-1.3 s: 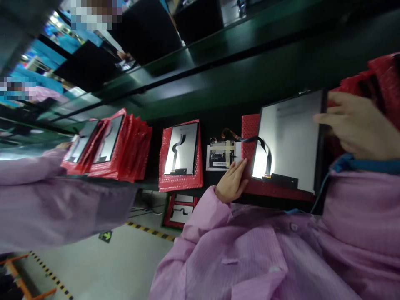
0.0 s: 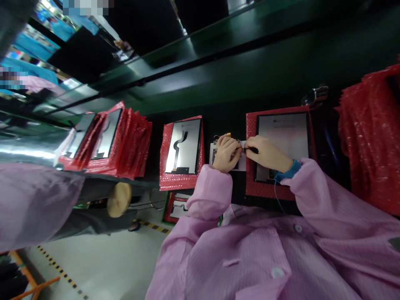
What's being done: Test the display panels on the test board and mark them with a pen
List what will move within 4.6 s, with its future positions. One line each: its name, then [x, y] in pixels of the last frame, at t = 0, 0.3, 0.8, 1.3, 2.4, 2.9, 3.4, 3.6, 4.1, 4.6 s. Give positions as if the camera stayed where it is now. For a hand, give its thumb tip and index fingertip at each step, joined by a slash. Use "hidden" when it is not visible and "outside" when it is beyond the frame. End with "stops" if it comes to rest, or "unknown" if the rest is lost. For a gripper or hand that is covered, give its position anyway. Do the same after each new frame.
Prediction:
display panel with black flex cable: [283, 146] [283, 146] [283, 146] [278, 149] [183, 145] [184, 152] stops
red bubble-wrap sleeve: [281, 153] [281, 153] [281, 153] [276, 155] [182, 153] [185, 158] stops
orange ribbon cable: [233, 138] [233, 139] [231, 122] stops
left hand: [240, 147]/[240, 152] [240, 146]/[240, 152] [220, 141]/[216, 128] [267, 183]/[257, 159] [170, 155]/[165, 162] [182, 163]/[176, 157] [273, 180]/[279, 173] [274, 180]/[279, 173] [277, 180]/[281, 174] outside
right hand: [246, 151]/[249, 155] [245, 150]/[248, 155] [262, 127]/[258, 137] [281, 112]/[280, 114] [285, 114]/[280, 108] [269, 136]/[264, 134] [316, 102]/[319, 84] [316, 103]/[319, 84] [307, 142]/[308, 123] outside

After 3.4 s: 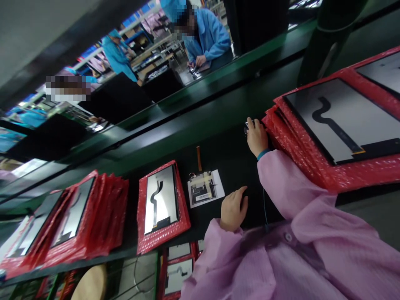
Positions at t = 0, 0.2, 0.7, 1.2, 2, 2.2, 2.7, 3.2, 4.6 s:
display panel with black flex cable: [341, 119] [341, 119] [341, 119] [341, 119] [243, 174] stops
red bubble-wrap sleeve: [339, 129] [339, 129] [339, 129] [339, 129] [248, 181] [244, 176] stops
blue pen: [271, 153] [271, 153] [271, 153] [271, 153] [271, 153] [270, 152] [274, 194] [290, 193] outside
small blue pen cap: hidden hidden hidden hidden hidden hidden [254, 210] [224, 204] [226, 200]
left hand: [245, 196]/[248, 187] [245, 195]/[249, 188] [247, 194]/[250, 188] [307, 188]/[309, 180] [236, 189]/[232, 182] [230, 192]/[225, 186] [260, 213]/[262, 209] [222, 207]/[227, 210] [226, 203]/[226, 203]
right hand: [250, 129]/[247, 118] [250, 130]/[247, 118] [248, 159]/[244, 146] [350, 182]/[351, 164] [285, 179]/[273, 163] [278, 164]/[277, 155] [254, 204]/[258, 206] [268, 189]/[270, 191] [388, 116]/outside

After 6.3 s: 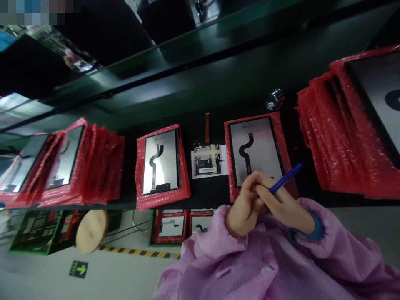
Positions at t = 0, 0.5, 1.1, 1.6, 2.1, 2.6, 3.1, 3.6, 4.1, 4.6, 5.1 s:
blue pen: [281, 181] [285, 161] [289, 142] stops
orange ribbon cable: [208, 127] [208, 127] [202, 116] [214, 129] [230, 141] [231, 146] [231, 146] [232, 145] [231, 143] [215, 143] [215, 143]
left hand: [261, 198]/[257, 171] [215, 134]/[208, 123] [205, 121]/[199, 115] [214, 127]/[217, 129] [226, 142]/[229, 145] [228, 146]/[229, 149] [228, 147]/[229, 151] [231, 146]/[230, 150] [232, 144]/[229, 146] [221, 171]/[218, 161] [221, 169]/[220, 161]
right hand: [256, 180]/[253, 189] [279, 134]/[291, 120] [243, 162]/[243, 135] [243, 144]/[250, 119] unknown

